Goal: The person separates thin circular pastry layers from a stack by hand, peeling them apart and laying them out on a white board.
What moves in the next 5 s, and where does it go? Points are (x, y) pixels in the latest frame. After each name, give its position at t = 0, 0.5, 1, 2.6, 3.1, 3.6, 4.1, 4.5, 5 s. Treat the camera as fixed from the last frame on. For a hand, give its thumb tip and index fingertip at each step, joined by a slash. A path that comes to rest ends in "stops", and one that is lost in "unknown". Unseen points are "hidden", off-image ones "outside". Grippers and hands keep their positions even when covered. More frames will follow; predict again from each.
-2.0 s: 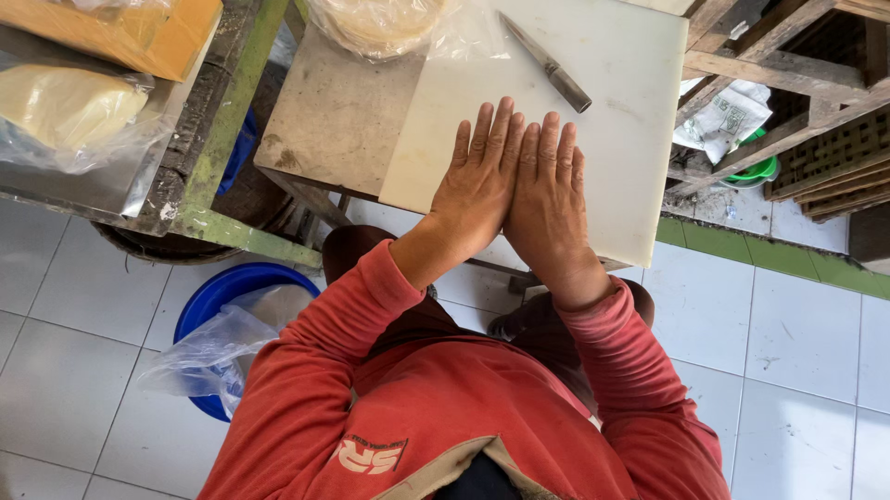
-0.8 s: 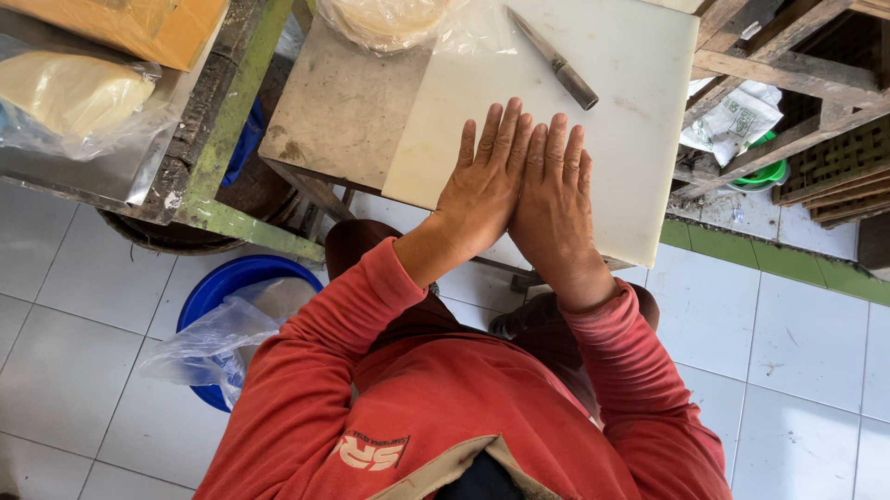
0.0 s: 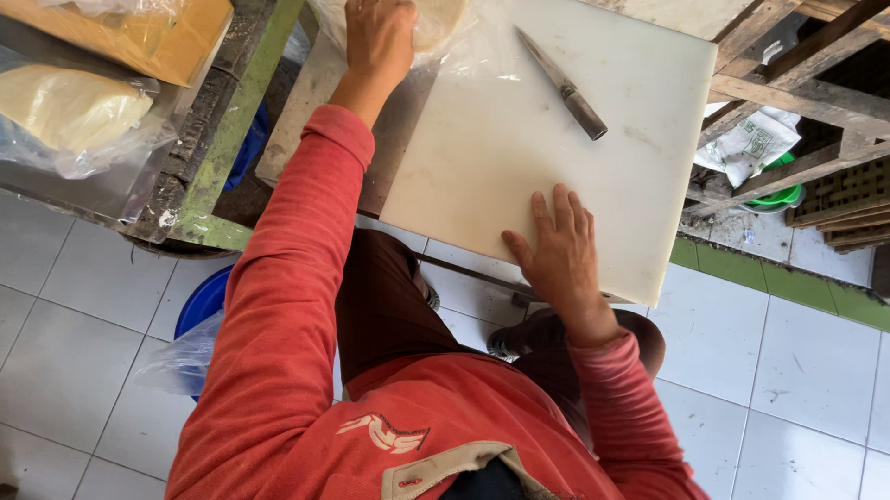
stack of round pastry sheets: (414, 14) (414, 14) (382, 68) (458, 174) (428, 190) (491, 217) (482, 240) stops
small clear plastic scrap: (452, 44) (465, 238) (321, 260) hidden hidden hidden hidden hidden hidden
clear plastic wrapper: (417, 28) (417, 28) (386, 75) (452, 146) (450, 152) (548, 171) (517, 247) (528, 280) (525, 266)
left hand: (406, 22)/(413, 13) (453, 215)/(452, 206) (329, 266)/(324, 244) unknown
right hand: (509, 233)/(540, 196) (469, 220)/(480, 166) (432, 101)/(423, 54) (507, 246)/(518, 236) (504, 175)/(518, 150) (589, 153)/(584, 161) (555, 260)/(576, 274) (544, 267)/(560, 244) (570, 275)/(572, 265)

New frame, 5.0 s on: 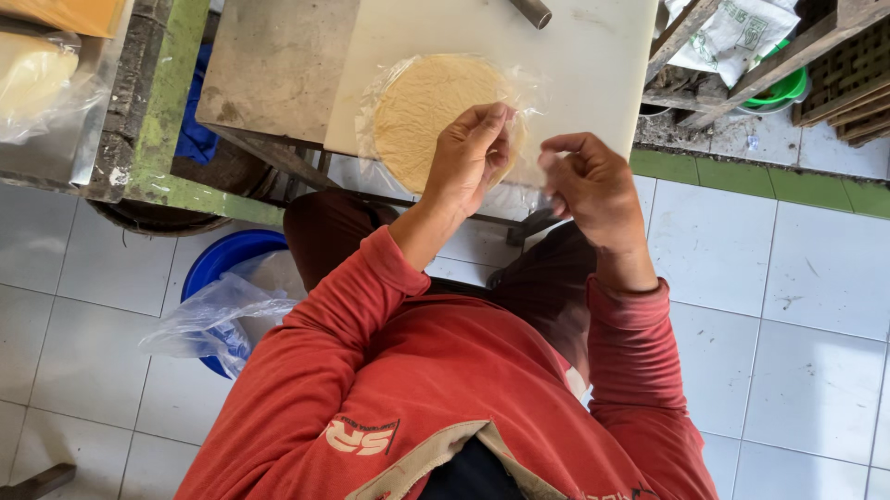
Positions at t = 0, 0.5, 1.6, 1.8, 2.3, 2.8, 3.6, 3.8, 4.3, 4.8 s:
stack of round pastry sheets: (439, 119) (439, 119) (472, 103) (467, 95) (451, 79) (429, 33) (467, 67) (454, 80) (456, 105) (468, 97)
clear plastic wrapper: (480, 128) (493, 121) (505, 118) (500, 113) (486, 109) (543, 68) (554, 80) (493, 84) (498, 100) (507, 90)
left hand: (500, 111)/(510, 118) (479, 112)/(482, 115) (400, 65)/(376, 47) (404, 76)/(400, 87) (379, 64)/(396, 71) (502, 100)/(494, 79) (543, 48)/(541, 38) (589, 77)/(586, 65) (453, 16)/(437, 14) (434, 2)/(439, 20)
right hand: (551, 153)/(553, 143) (540, 127)/(547, 106) (436, 106)/(445, 33) (435, 114)/(448, 31) (459, 142)/(435, 104) (516, 38)/outside (538, 70)/(503, 56) (488, 91)/(441, 36) (459, 152)/(434, 92) (505, 84)/(537, 42)

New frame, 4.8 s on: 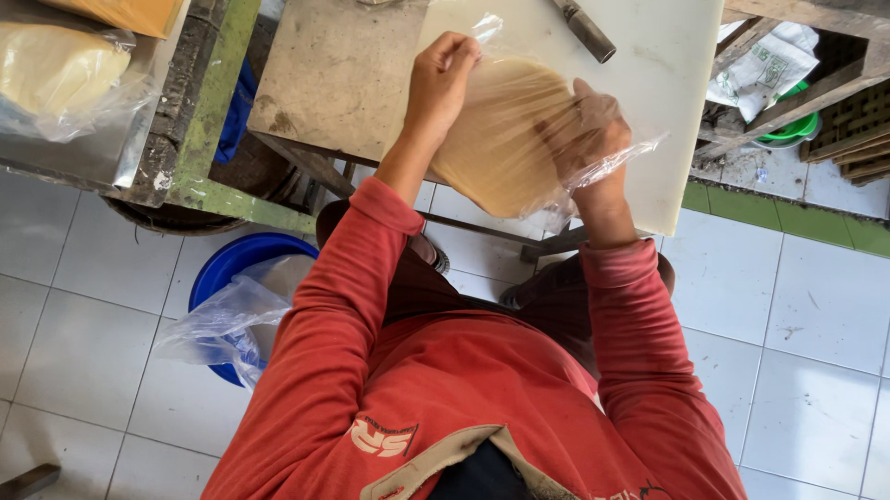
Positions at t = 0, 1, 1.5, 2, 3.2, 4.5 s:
stack of round pastry sheets: (506, 136) (712, 140) (640, 161) (630, 130) (630, 130) (569, 218)
clear plastic wrapper: (540, 128) hidden hidden outside outside hidden
right hand: (539, 123)/(575, 87) (769, 190)/(775, 185) (715, 157)/(711, 156) (667, 51)/(694, 35) unknown

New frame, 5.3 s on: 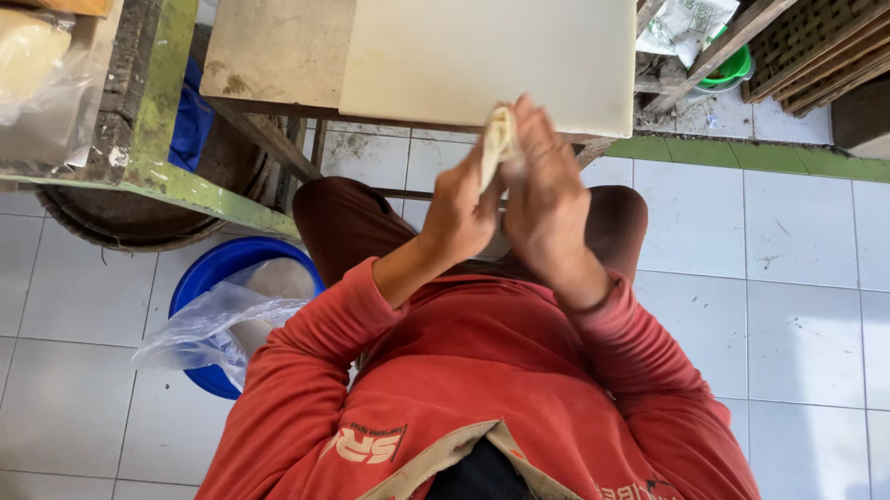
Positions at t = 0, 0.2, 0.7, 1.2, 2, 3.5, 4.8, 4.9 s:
stack of round pastry sheets: (496, 146) (487, 145) (505, 161) (503, 158) (511, 149) (520, 147) (503, 145) (507, 147)
left hand: (505, 165)/(496, 102) (501, 170)/(496, 103) (493, 176)/(495, 127) (496, 161)/(503, 123) (506, 165)/(509, 112) (506, 164)/(507, 113) (487, 173)/(485, 109) (494, 170)/(492, 109)
right hand: (540, 136)/(548, 89) (532, 138)/(547, 93) (528, 147)/(521, 102) (533, 141)/(524, 115) (534, 134)/(536, 94) (543, 122)/(546, 86) (513, 128)/(520, 91) (521, 130)/(526, 95)

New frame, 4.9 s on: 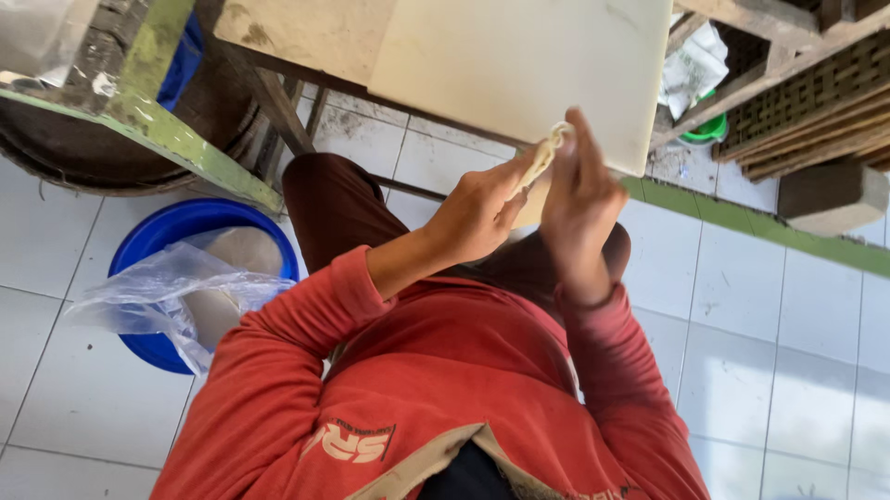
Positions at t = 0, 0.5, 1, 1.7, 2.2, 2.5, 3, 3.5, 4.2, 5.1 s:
stack of round pastry sheets: (540, 169) (533, 174) (558, 174) (529, 158) (539, 139) (564, 111) (589, 28) (598, 62) (575, 63) (571, 53)
left hand: (523, 190)/(540, 131) (510, 173)/(521, 141) (528, 194)/(545, 134) (519, 176)/(532, 122) (519, 120)/(529, 94) (545, 89)/(551, 60) (582, 54)/outside (573, 93)/(600, 16) (553, 52)/(559, 3) (537, 53)/(549, 4)
right hand: (558, 156)/(568, 123) (567, 170)/(564, 148) (565, 169)/(576, 141) (549, 152)/(564, 119) (582, 133)/(576, 109) (596, 90)/(605, 50) (612, 35)/outside (613, 60)/(629, 12) (610, 48)/(625, 1) (630, 13)/outside

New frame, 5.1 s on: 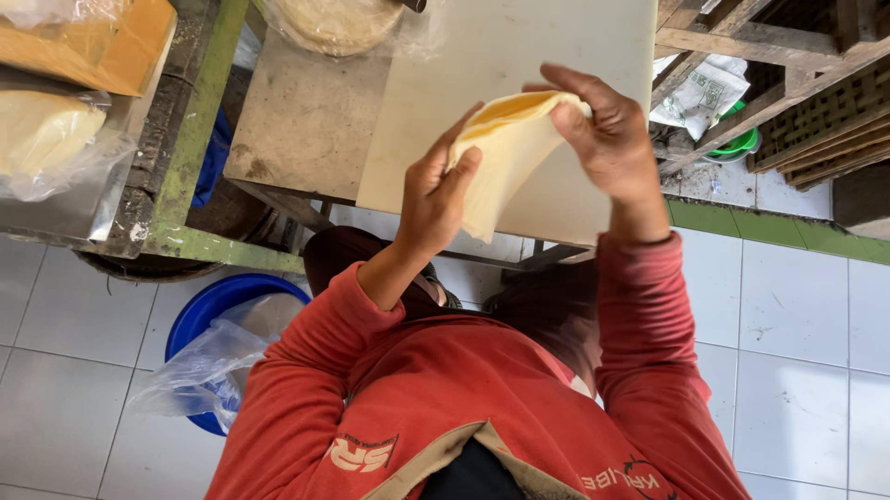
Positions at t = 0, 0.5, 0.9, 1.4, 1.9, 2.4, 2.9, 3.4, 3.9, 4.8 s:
stack of round pastry sheets: (508, 150) (513, 134) (525, 128) (504, 149) (491, 141) (520, 162) (516, 147) (500, 130) (491, 129) (500, 135)
left hand: (477, 157)/(482, 115) (500, 154)/(495, 101) (498, 153)/(495, 98) (493, 151)/(493, 115) (502, 145)/(499, 106) (487, 152)/(489, 123) (497, 156)/(494, 99) (496, 157)/(492, 99) (481, 157)/(485, 92) (503, 154)/(495, 111)
right hand: (551, 113)/(546, 88) (535, 134)/(545, 96) (539, 128)/(549, 92) (547, 126)/(549, 96) (526, 136)/(530, 107) (565, 129)/(561, 119) (543, 132)/(557, 96) (523, 137)/(534, 96) (529, 135)/(533, 96) (526, 122)/(530, 87)

